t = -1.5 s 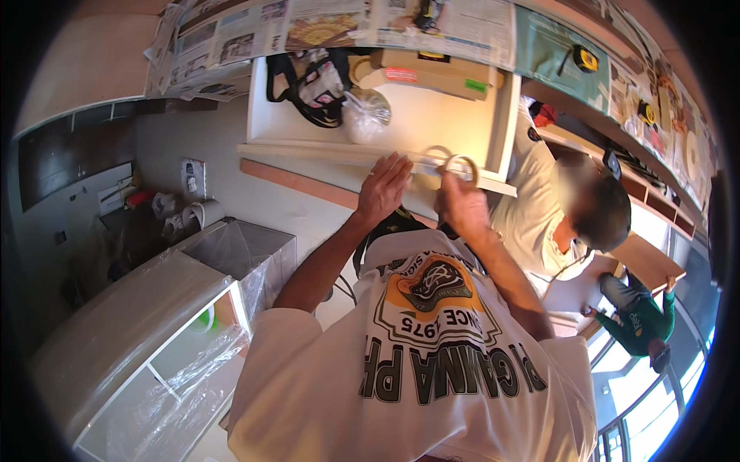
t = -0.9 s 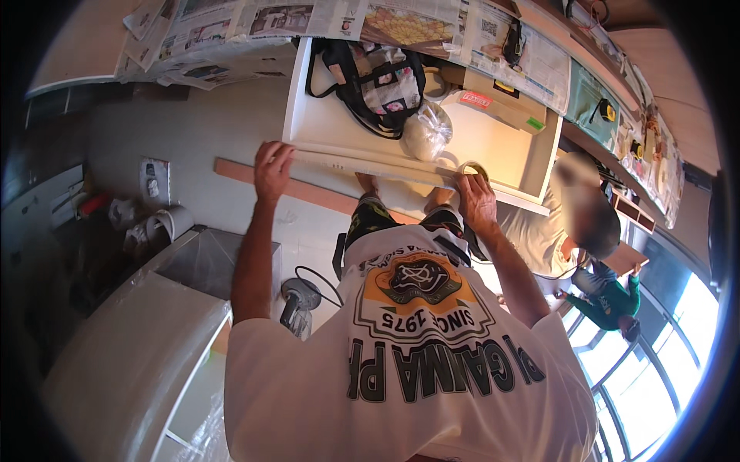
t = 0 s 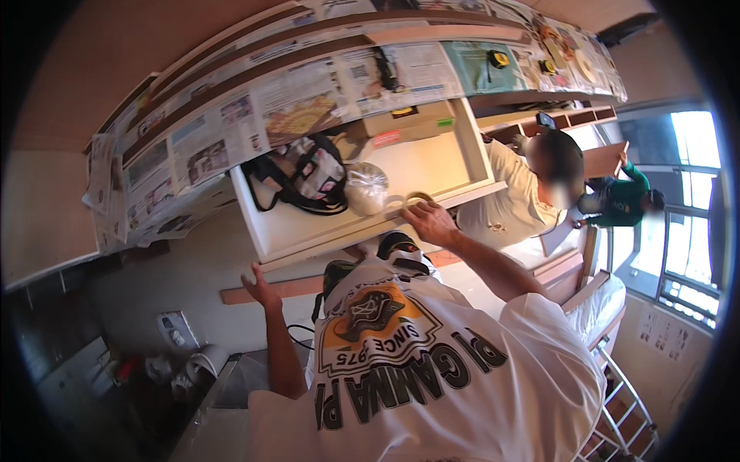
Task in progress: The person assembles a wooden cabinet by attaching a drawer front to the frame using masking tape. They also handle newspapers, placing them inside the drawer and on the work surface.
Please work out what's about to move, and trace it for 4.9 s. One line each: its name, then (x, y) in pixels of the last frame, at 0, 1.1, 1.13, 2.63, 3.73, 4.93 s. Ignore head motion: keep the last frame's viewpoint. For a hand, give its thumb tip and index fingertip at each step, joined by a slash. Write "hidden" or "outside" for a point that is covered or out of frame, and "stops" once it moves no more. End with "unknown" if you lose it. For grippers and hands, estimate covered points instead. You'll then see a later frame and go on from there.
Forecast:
roll of masking tape: (417, 203) (358, 163) (349, 164) (231, 137) stops
newspaper sheet with colour photos: (101, 171) (101, 171) (101, 171) (99, 173) (106, 170) (78, 204)
left hand: (255, 264)/(248, 267) (267, 262)/(285, 235) (266, 262)/(287, 236) (122, 228)/(124, 226) (117, 203)/(120, 205) (66, 224)/(75, 209)
right hand: (415, 223)/(405, 213) (374, 180)/(365, 163) (365, 172)/(355, 158) (119, 214)/(112, 210) (120, 205)/(122, 199) (73, 226)/(76, 224)

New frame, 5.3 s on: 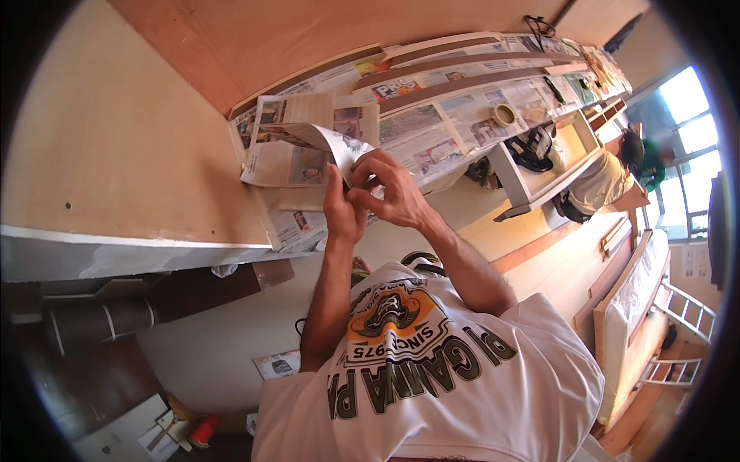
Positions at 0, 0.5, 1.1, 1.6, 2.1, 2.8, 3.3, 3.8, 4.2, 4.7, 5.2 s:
newspaper sheet with colour photos: (327, 144) (509, 175) (601, 242) (627, 254) (634, 227) (630, 210) (627, 207) (631, 202) (626, 200) (607, 203) (599, 211)
left hand: (328, 167)/(358, 151) (491, 181)/(503, 184) (593, 248)/(591, 263) (622, 255)/(619, 271) (626, 228)/(625, 241) (632, 217)/(629, 219) (616, 197)/(607, 196) (593, 176)/(583, 175) (589, 178)/(577, 177) (580, 213)/(572, 219) (571, 242)/(568, 248)
right hand: (357, 196)/(359, 183) (508, 218)/(509, 212) (586, 268)/(587, 267) (617, 262)/(618, 263) (625, 239)/(624, 238) (629, 227)/(626, 227) (642, 214)/(641, 215) (656, 208)/(655, 208) (647, 186)/(646, 185) (623, 183)/(621, 188) (620, 175)/(616, 179)

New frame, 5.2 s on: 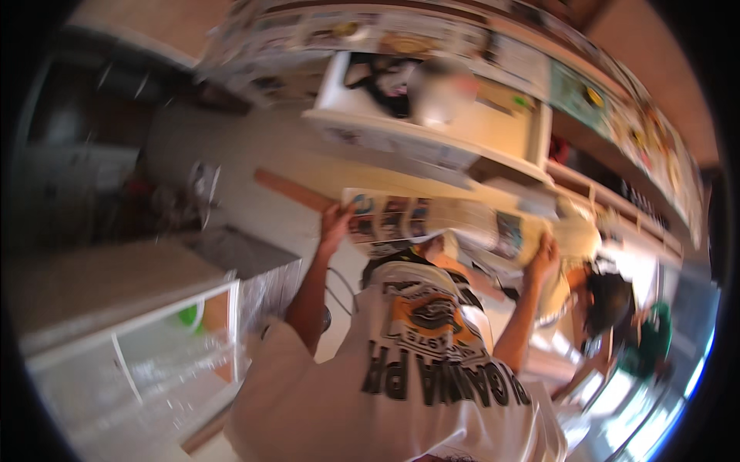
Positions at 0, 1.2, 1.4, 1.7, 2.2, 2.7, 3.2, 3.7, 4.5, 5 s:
newspaper sheet with colour photos: (445, 224) (431, 222) (432, 216) (438, 193) (432, 205) (411, 208) (426, 209) (466, 235) (405, 157) (280, 134)
left hand: (353, 204)/(353, 211) (313, 177)/(320, 198) (302, 173)/(315, 188) (314, 201)/(318, 184) (327, 200)/(328, 192) (303, 177)/(304, 181) (306, 161)/(307, 162) (404, 207)/(411, 197) (347, 216)/(357, 218) (240, 183)/(256, 169)
right hand: (547, 234)/(541, 238) (558, 202)/(551, 213) (577, 201)/(566, 206) (560, 209)/(562, 206) (519, 238)/(520, 230) (483, 239)/(483, 239) (508, 238)/(499, 234) (503, 220)/(505, 219) (486, 160)/(499, 140) (318, 70)/(319, 74)

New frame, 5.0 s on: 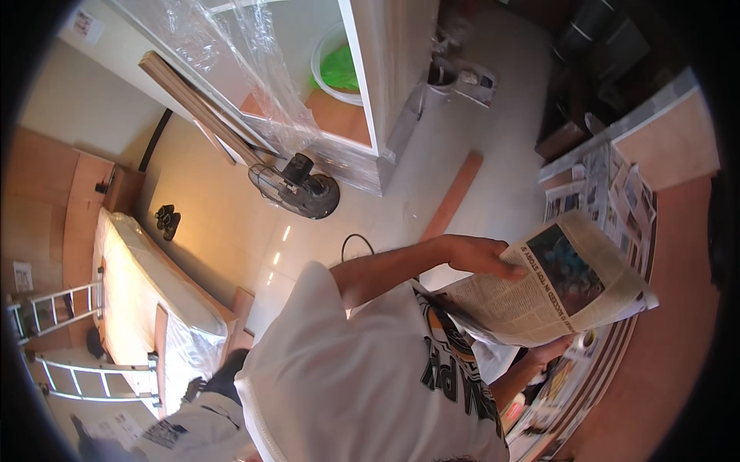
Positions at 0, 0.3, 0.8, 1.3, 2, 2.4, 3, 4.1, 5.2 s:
newspaper sheet with colour photos: (543, 289) (540, 243) (567, 178) (555, 92) (551, 47) (552, 38) (540, 58) (539, 74) (533, 54)
left hand: (522, 275)/(521, 268) (519, 237)/(518, 231) (548, 124)/(545, 135) (514, 64)/(513, 65) (515, 29)/(507, 29) (527, 31)/(516, 24) (550, 63)/(542, 63) (541, 82)/(530, 90) (548, 67)/(537, 65)
right hand: (582, 331)/(577, 314) (589, 335)/(584, 302) (594, 236)/(584, 202) (587, 117)/(581, 103) (574, 48)/(568, 46) (565, 33)/(557, 29) (558, 52)/(550, 27) (524, 43)/(518, 40) (520, 37)/(504, 28)

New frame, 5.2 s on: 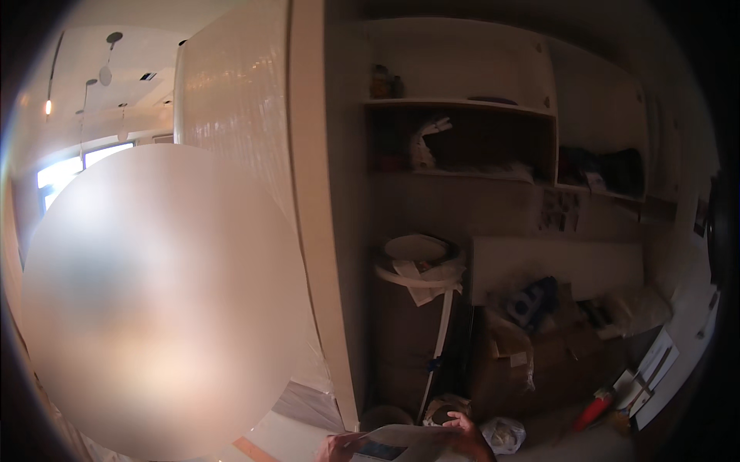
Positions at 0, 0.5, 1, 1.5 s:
newspaper sheet with colour photos: (402, 444) (318, 442) (272, 425) (232, 436)
left hand: (361, 441)/(364, 434) (263, 436)/(268, 425) (212, 427)/(218, 428) (239, 410)/(237, 401)
right hand: (439, 434)/(446, 418) (369, 428)/(372, 422) (323, 425)/(322, 418) (267, 390)/(257, 375)

